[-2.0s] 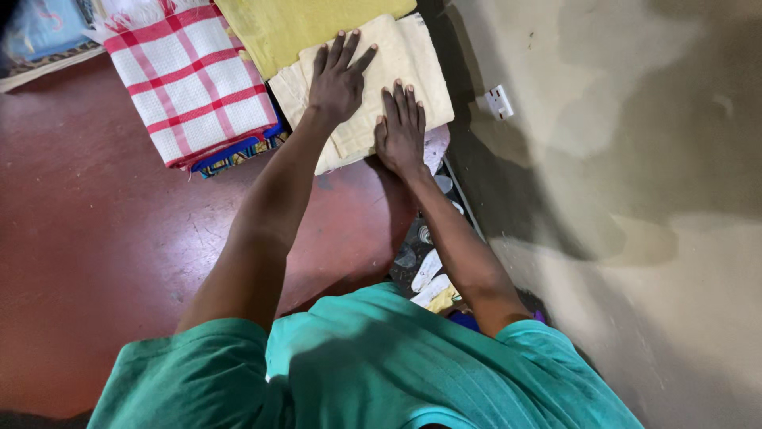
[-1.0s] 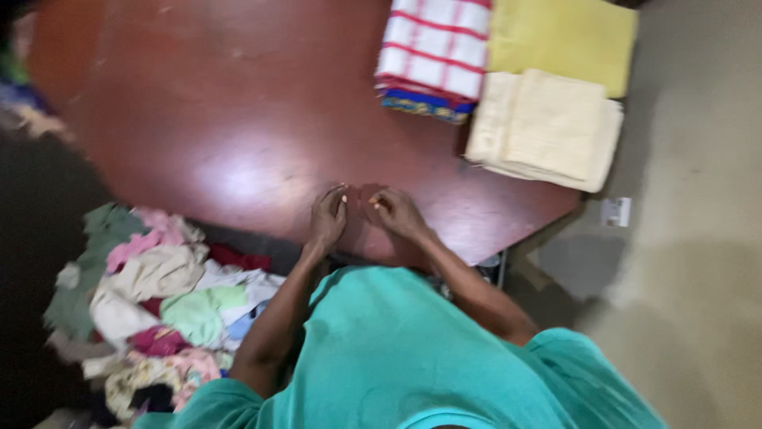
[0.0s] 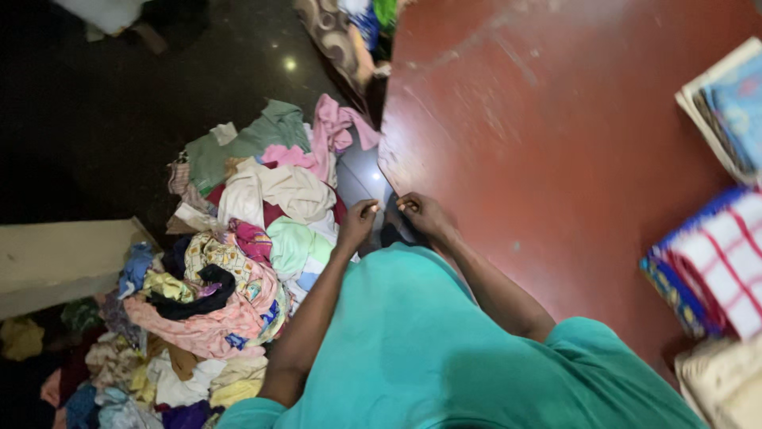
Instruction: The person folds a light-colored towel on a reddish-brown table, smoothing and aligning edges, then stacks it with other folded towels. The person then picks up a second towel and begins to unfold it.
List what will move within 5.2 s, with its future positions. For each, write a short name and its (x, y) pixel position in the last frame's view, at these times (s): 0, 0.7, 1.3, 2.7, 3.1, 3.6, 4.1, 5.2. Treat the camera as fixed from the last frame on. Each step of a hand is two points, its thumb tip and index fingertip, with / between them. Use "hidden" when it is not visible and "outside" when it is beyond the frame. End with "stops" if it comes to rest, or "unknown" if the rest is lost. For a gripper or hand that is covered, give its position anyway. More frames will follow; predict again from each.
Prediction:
white towel with blue border and green print: (363, 19) (363, 19) (363, 19) outside (333, 43) (399, 149) (440, 143) (429, 159)
left hand: (375, 207)/(376, 201) (353, 82)/(346, 72) outside outside (334, 64)/(338, 50) (360, 108)/(388, 76) (437, 102)/(439, 97) (406, 121)/(416, 105)
right hand: (402, 208)/(399, 204) (371, 97)/(370, 92) (340, 49)/(341, 48) outside (358, 39)/(368, 25) (443, 110)/(437, 100) (498, 152)/(504, 151) (441, 121)/(448, 101)

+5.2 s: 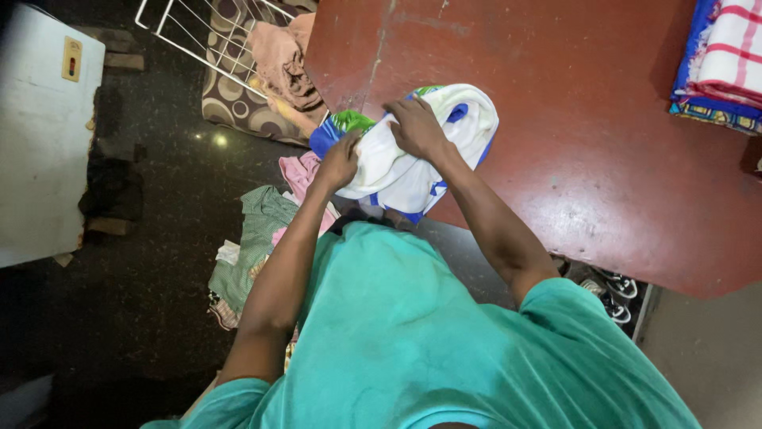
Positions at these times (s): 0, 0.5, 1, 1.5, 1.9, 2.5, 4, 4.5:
white towel with blue border and green print: (411, 155) (421, 173) (430, 163) (428, 187) (459, 213) (480, 171) (496, 196) (493, 183)
left hand: (361, 150)/(359, 129) (401, 144)/(400, 132) (438, 170)/(431, 129) (434, 170)/(438, 160) (442, 194)/(447, 178) (426, 123)/(421, 113) (486, 173)/(481, 158) (467, 143)/(469, 131)
right hand: (392, 129)/(385, 106) (412, 165)/(418, 145) (509, 118)/(509, 116) (482, 172)/(489, 166) (547, 191)/(550, 186) (585, 176)/(581, 172) (580, 171)/(585, 170) (585, 187)/(582, 175)

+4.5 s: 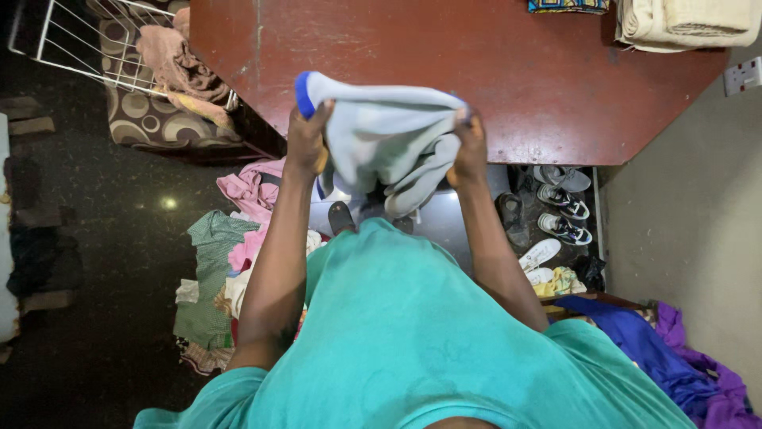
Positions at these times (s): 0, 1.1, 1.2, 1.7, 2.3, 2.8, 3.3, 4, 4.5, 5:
white towel with blue border and green print: (383, 141) (381, 164) (382, 163) (381, 166) (353, 168) (365, 146) (369, 107) outside outside outside
left hand: (334, 105)/(333, 94) (388, 154)/(381, 129) (375, 162)/(366, 139) (307, 166)/(304, 155) (339, 121)/(347, 114) (287, 142)/(281, 132) (243, 67)/(244, 57) outside outside outside
right hand: (454, 118)/(450, 108) (403, 113)/(415, 100) (418, 103)/(429, 95) (492, 86)/(503, 77) (356, 157)/(365, 145) (442, 88)/(450, 84) (469, 54)/(474, 53) outside outside outside

